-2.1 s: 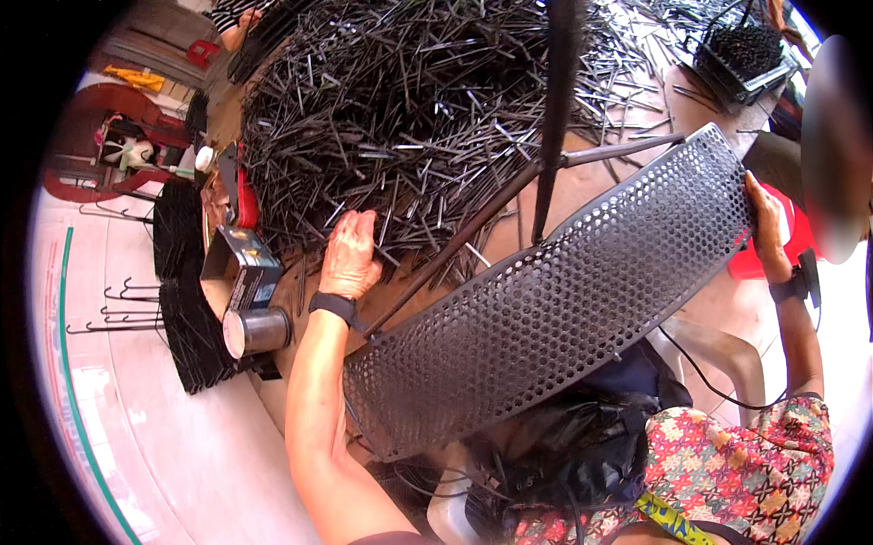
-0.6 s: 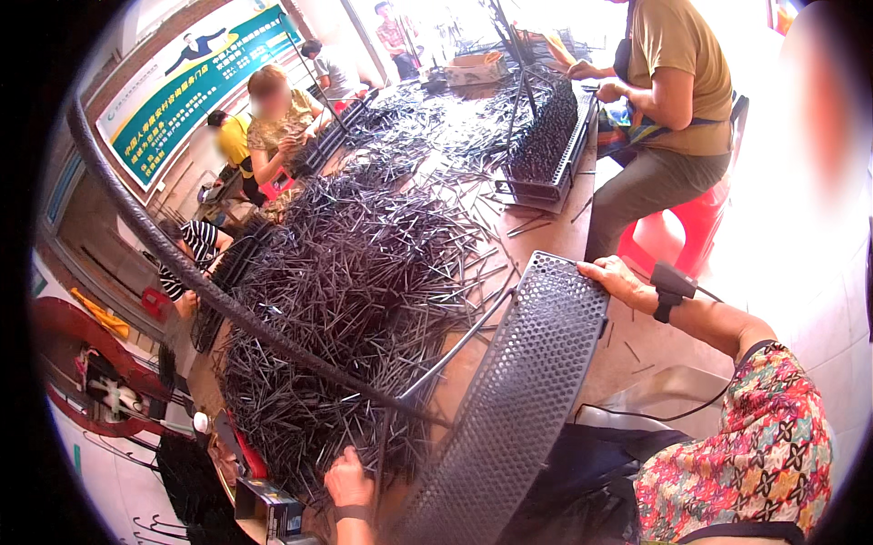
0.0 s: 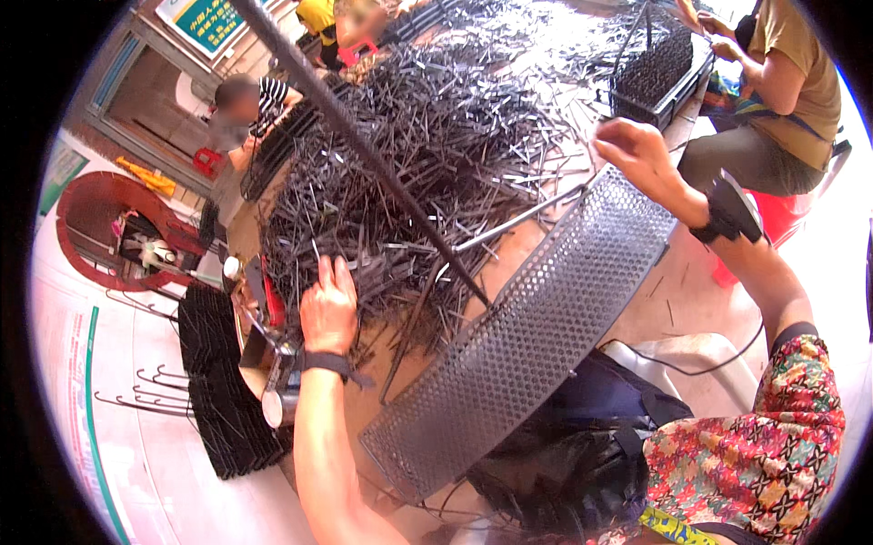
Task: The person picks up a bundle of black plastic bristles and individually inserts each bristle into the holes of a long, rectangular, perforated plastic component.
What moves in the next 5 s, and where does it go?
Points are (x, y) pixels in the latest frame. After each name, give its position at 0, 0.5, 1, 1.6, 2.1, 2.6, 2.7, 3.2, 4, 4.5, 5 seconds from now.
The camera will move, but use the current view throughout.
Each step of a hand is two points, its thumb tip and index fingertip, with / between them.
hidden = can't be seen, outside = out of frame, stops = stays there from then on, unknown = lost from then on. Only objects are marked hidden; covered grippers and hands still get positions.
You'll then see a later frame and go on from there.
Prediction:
bundle of black plastic bristles: hidden hidden hidden (406, 259) (380, 281) (323, 275) (321, 274) (347, 259) (302, 300) (419, 401) (434, 456)
small bunch of black plastic bristles: hidden hidden hidden (434, 241) (451, 205) (367, 169) (345, 178) (344, 234) hidden hidden hidden
left hand: (336, 286)/(335, 261) (369, 255)/(369, 232) (398, 254)/(399, 238) (413, 272)/(392, 231) (390, 289)/(381, 262) (320, 251)/(319, 250) (308, 246)/(313, 247) (316, 219)/(338, 217) (260, 278)/(268, 275) (397, 376)/(382, 363) (418, 441)/(406, 423)
right hand: (598, 146)/(598, 140) (432, 245)/(387, 173) (459, 256)/(442, 238) (451, 266)/(449, 251) (474, 197)/(467, 198) (382, 166)/(386, 172) (358, 176)/(366, 178) (346, 238)/(351, 237) (558, 131)/(540, 143) (484, 363)/(471, 384) (506, 449)/(512, 457)

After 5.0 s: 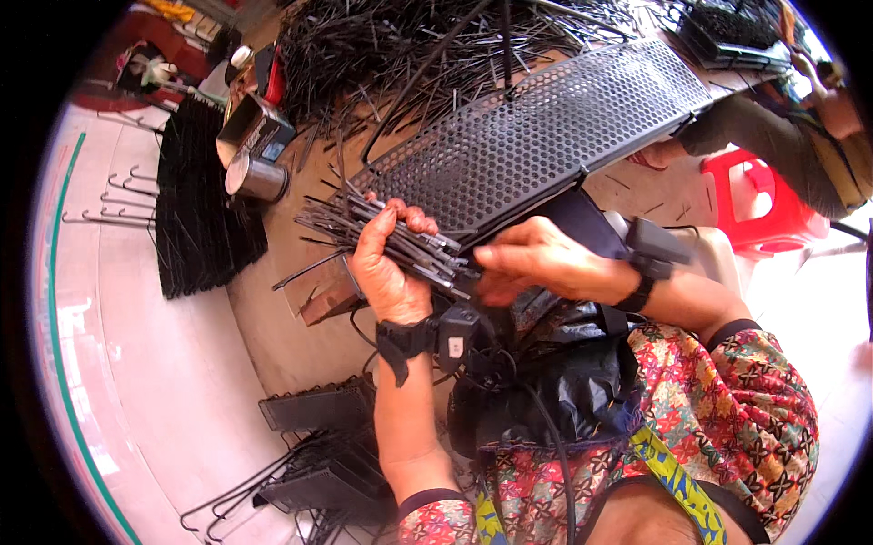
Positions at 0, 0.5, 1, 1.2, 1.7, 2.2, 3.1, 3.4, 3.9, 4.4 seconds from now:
bundle of black plastic bristles: (396, 241) (398, 277) (415, 282) (422, 283) (427, 275) (426, 274) (419, 281) stops
single black plastic bristle: hidden (378, 229) (322, 204) (322, 214) (330, 219) (322, 208) stops
few black plastic bristles: hidden hidden hidden hidden hidden hidden (402, 202) (353, 166) (354, 180) (361, 179)
left hand: (385, 212)/(377, 194) (425, 263)/(422, 248) (432, 263)/(418, 242) (441, 264)/(427, 238) (449, 260)/(436, 240) (449, 262)/(431, 232) (439, 266)/(445, 250) (435, 268)/(426, 242) stops
right hand: (485, 249)/(482, 276) (386, 189)/(389, 192) (332, 168)/(335, 164) (332, 181)/(336, 179) (326, 209)/(338, 187) (319, 197)/(345, 168) (383, 157)/(383, 150) (349, 136)/(348, 126) (357, 151)/(354, 139) (368, 146)/(370, 136)

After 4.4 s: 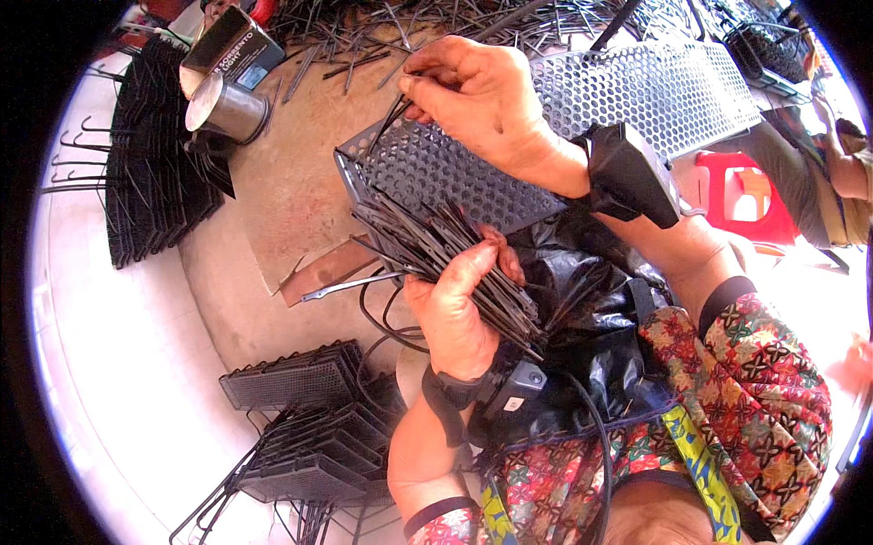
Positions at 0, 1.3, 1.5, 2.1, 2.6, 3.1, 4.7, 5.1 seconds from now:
bundle of black plastic bristles: (453, 266) (456, 264) (458, 260) (457, 255) (464, 257) (462, 264) (507, 295) (470, 252)
few black plastic bristles: (386, 123) (363, 136) hidden hidden hidden hidden hidden hidden
few black plastic bristles: hidden hidden hidden (417, 185) (423, 172) (383, 95) hidden hidden
single black plastic bristle: hidden hidden hidden hidden hidden hidden (309, 284) (384, 82)
left hand: (487, 250)/(472, 218) (498, 254)/(480, 220) (504, 255)/(489, 223) (498, 250)/(501, 234) (507, 248)/(496, 228) (500, 254)/(470, 210) (507, 251)/(503, 239) (508, 241)/(499, 223)
right hand: (404, 82)/(406, 70) (360, 168)/(376, 146) (380, 196)/(389, 195) (386, 155)/(381, 152) (387, 134)/(385, 128) (373, 36)/(379, 42) (356, 285)/(345, 261) (356, 40)/(358, 22)

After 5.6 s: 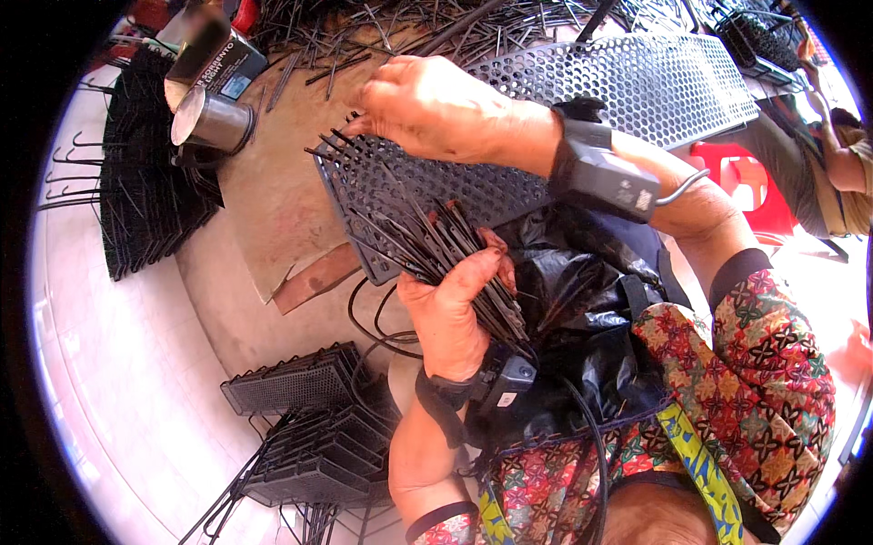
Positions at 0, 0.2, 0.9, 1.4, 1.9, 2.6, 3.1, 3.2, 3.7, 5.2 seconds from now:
bundle of black plastic bristles: (453, 262) (446, 265) (449, 261) (447, 262) (443, 261) (448, 264) (447, 264) (445, 263) (437, 264) (262, 224)
single black plastic bristle: hidden hidden (398, 88) (374, 116) hidden hidden hidden hidden hidden hidden
single black plastic bristle: hidden hidden hidden hidden hidden (434, 219) (417, 83) (412, 91) (381, 107) hidden
left hand: (490, 256)/(470, 220) (490, 255)/(465, 217) (489, 253)/(462, 212) (486, 254)/(457, 208) (479, 256)/(465, 226) (491, 251)/(474, 226) (487, 249)/(461, 213) (486, 250)/(458, 213) (462, 250)/(441, 208) (274, 192)/(235, 198)
right hand: (368, 122)/(377, 107) (370, 172)/(379, 153) (394, 52)/(396, 47) (368, 101)/(373, 89) (377, 192)/(401, 185) (405, 185)/(411, 179) (422, 41)/(434, 31) (413, 56)/(424, 44) (388, 117)/(406, 97) (471, 200)/(455, 174)

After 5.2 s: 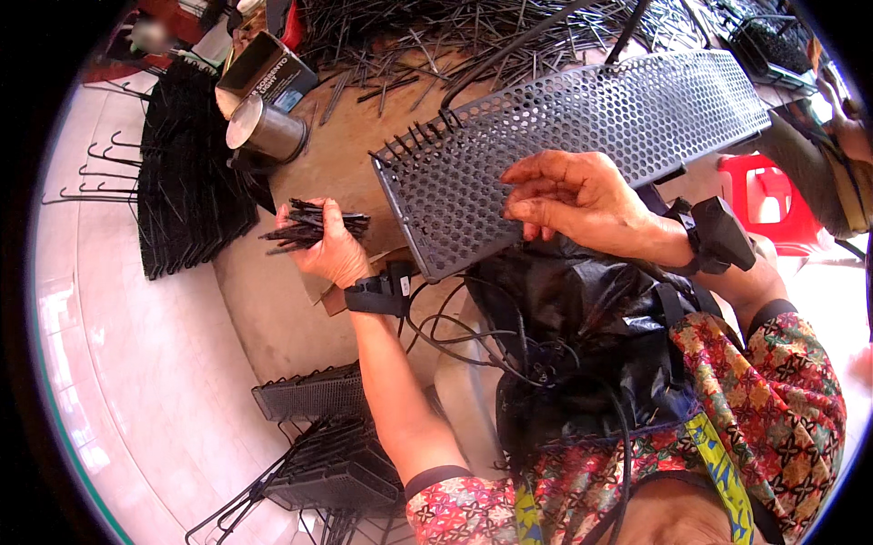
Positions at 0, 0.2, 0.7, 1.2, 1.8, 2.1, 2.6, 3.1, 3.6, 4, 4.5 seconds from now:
long perforated black tray with hook handle: (593, 136) (593, 136) (593, 136) (603, 135) (552, 112) (553, 106) (546, 114) (592, 118) stops
bundle of black plastic bristles: (316, 226) (315, 228) (316, 221) (345, 274) (355, 255) (346, 270) (339, 300) (474, 238) (551, 270) stops
left hand: (330, 197)/(291, 200) (332, 196)/(311, 199) (330, 194)/(330, 204) (355, 251)/(356, 247) (384, 232)/(384, 236) (355, 246)/(359, 243) (341, 277)/(342, 270) (501, 223)/(507, 218) (574, 247)/(572, 227) (573, 253)/(569, 226) (563, 260)/(552, 225)
right hand: (523, 206)/(508, 184) (551, 198)/(536, 182) (620, 186)/(604, 175) (669, 162)/(658, 185) (641, 117)/(637, 127) (633, 137)/(631, 149) (569, 196)/(563, 197) (553, 197)/(542, 191) (583, 223)/(569, 221) (573, 228)/(559, 226) (564, 230)/(564, 225)

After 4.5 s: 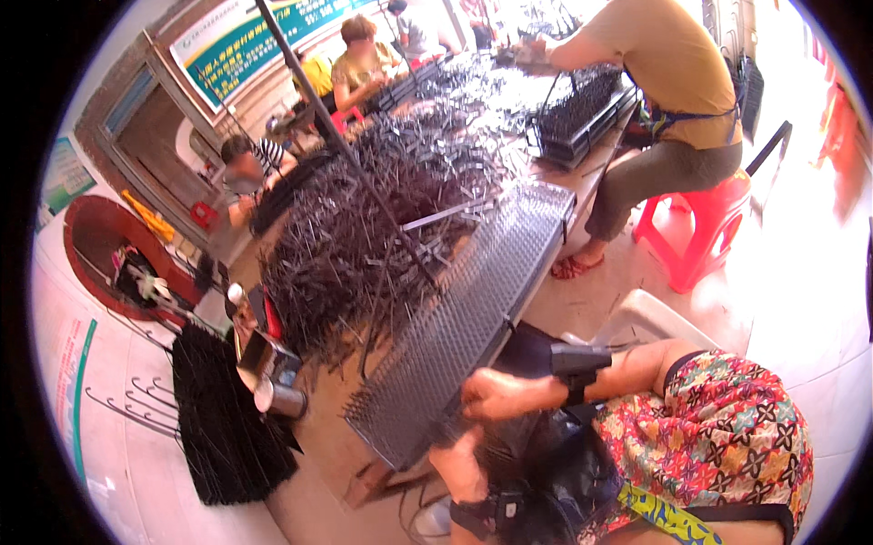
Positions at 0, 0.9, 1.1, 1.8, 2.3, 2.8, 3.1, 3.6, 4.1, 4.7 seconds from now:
bundle of black plastic bristles: (475, 439) (433, 446) (422, 452) (420, 460) (421, 459) (417, 459) (422, 457) (427, 457) (433, 456) (443, 454)
few black plastic bristles: hidden (440, 403) (391, 359) (379, 374) (370, 384) hidden hidden hidden hidden hidden
left hand: (477, 430)/(462, 412) (446, 428)/(445, 423) (430, 434)/(435, 430) (431, 442)/(435, 439) (433, 443)/(435, 438) (432, 440)/(431, 431) (437, 442)/(434, 433) (440, 446)/(440, 433) (450, 448)/(453, 431) (457, 443)/(457, 429)
right hand: (465, 413)/(471, 408) (421, 380)/(419, 383) (385, 338)/(379, 338) (375, 363)/(370, 359) (377, 382)/(371, 374) (402, 419)/(404, 415) (385, 353)/(384, 352) (384, 363)/(381, 359) (396, 416)/(402, 413) (412, 389)/(412, 387)

